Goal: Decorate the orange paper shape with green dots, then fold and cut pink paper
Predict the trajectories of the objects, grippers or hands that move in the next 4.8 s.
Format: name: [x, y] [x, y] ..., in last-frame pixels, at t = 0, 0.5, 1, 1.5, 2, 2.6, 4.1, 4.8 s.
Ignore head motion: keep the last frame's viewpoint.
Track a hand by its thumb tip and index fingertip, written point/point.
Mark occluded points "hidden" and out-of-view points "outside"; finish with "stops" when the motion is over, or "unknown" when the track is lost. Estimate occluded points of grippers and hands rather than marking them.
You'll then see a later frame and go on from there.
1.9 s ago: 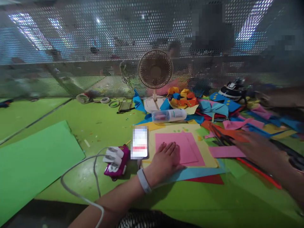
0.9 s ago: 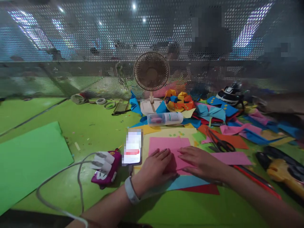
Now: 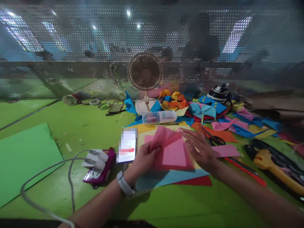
small pink paper square: [169, 144] [170, 141] [165, 137] [165, 141] [163, 147] [166, 158] [165, 156] [168, 155]
left hand: [162, 148]/[163, 146] [165, 148]/[168, 153] [153, 137]/[151, 136] [156, 140]/[153, 138] [150, 139]/[148, 138] [160, 155]/[165, 155] [160, 149]/[154, 146] [177, 179]/[173, 151]
right hand: [187, 145]/[179, 135] [181, 146]/[183, 129] [182, 139]/[182, 139] [177, 154]/[172, 147] [179, 150]/[176, 151] [173, 157]/[173, 157] [174, 153]/[176, 155] [175, 153]/[176, 155]

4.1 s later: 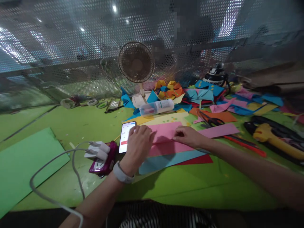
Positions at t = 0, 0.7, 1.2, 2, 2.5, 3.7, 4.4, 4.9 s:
small pink paper square: [164, 142] [168, 141] [170, 141] [168, 141] [168, 141] [169, 145] stops
left hand: [157, 135]/[153, 134] [177, 161]/[172, 137] stops
right hand: [173, 139]/[175, 140] [174, 139]/[175, 140] [181, 137]/[184, 138] [168, 154]/[168, 136] [170, 156]/[169, 136] [171, 134]/[176, 134] [176, 143]/[188, 143] [178, 138]/[189, 139]

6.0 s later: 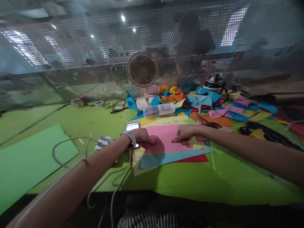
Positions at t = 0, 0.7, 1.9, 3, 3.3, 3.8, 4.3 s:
left hand: [158, 144]/[148, 148] [158, 144]/[146, 149] [158, 145]/[161, 144] [158, 140]/[158, 142] [157, 142]/[162, 139] [173, 161]/[168, 139] [173, 161]/[169, 138]
right hand: [171, 144]/[182, 145] [171, 145]/[181, 144] [177, 141]/[175, 142] [172, 138]/[176, 140] stops

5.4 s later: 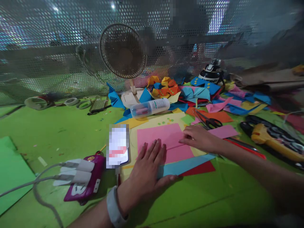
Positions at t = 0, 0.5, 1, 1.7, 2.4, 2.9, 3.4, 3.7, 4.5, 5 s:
small pink paper square: [168, 149] [165, 151] [165, 151] [163, 156] [164, 158] [166, 154] [166, 157] [164, 154] [163, 158] [163, 160]
left hand: [175, 181]/[169, 146] [176, 181]/[168, 148] [175, 182]/[168, 147] [167, 195]/[159, 152] [162, 197]/[155, 153] [162, 195]/[154, 153] [164, 186]/[155, 153] [168, 151]/[159, 158] [158, 159]/[145, 166] [138, 161]/[126, 164]
right hand: [179, 140]/[188, 142] [169, 173]/[162, 146] [170, 175]/[162, 146] [186, 172]/[177, 144] [151, 161]/[167, 158] [176, 153]/[189, 151] [170, 152]/[181, 150] stops

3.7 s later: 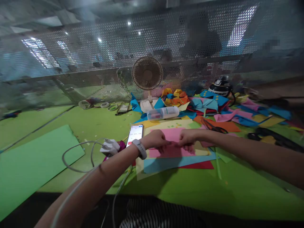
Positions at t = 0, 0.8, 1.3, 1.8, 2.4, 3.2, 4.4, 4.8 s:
small pink paper square: [170, 148] [169, 151] [169, 151] [165, 146] [171, 137] [169, 137] [167, 144] [167, 143]
left hand: [173, 144]/[166, 149] [165, 150]/[155, 153] [150, 148]/[142, 147] [157, 137]/[150, 148] [168, 133]/[168, 138] [165, 134]/[163, 136] [166, 136]/[165, 141] [167, 136]/[166, 140]
right hand: [174, 148]/[185, 149] [174, 148]/[186, 150] [174, 148]/[185, 150] [174, 145]/[179, 145] [177, 126]/[180, 125] [177, 135]/[175, 131] [174, 154]/[166, 155] [171, 152]/[167, 153]

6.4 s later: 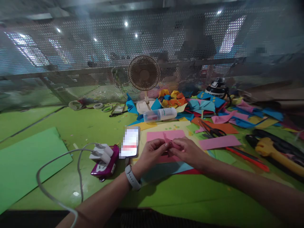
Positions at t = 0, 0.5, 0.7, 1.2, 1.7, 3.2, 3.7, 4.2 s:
small pink paper square: [169, 144] [170, 144] [166, 139] [168, 136] [168, 136] [167, 137] stops
left hand: [171, 145]/[172, 147] [170, 143]/[171, 144] [162, 137]/[165, 138] [161, 135]/[162, 135] [161, 135]/[162, 135] [161, 133]/[161, 138] [161, 135]/[161, 137] [172, 146]/[170, 143]
right hand: [169, 149]/[171, 154] [169, 149]/[173, 153] [174, 139]/[174, 135] [172, 137]/[171, 137] [172, 137]/[173, 137] [174, 134]/[172, 138] [174, 134]/[173, 139] [173, 137]/[173, 143]

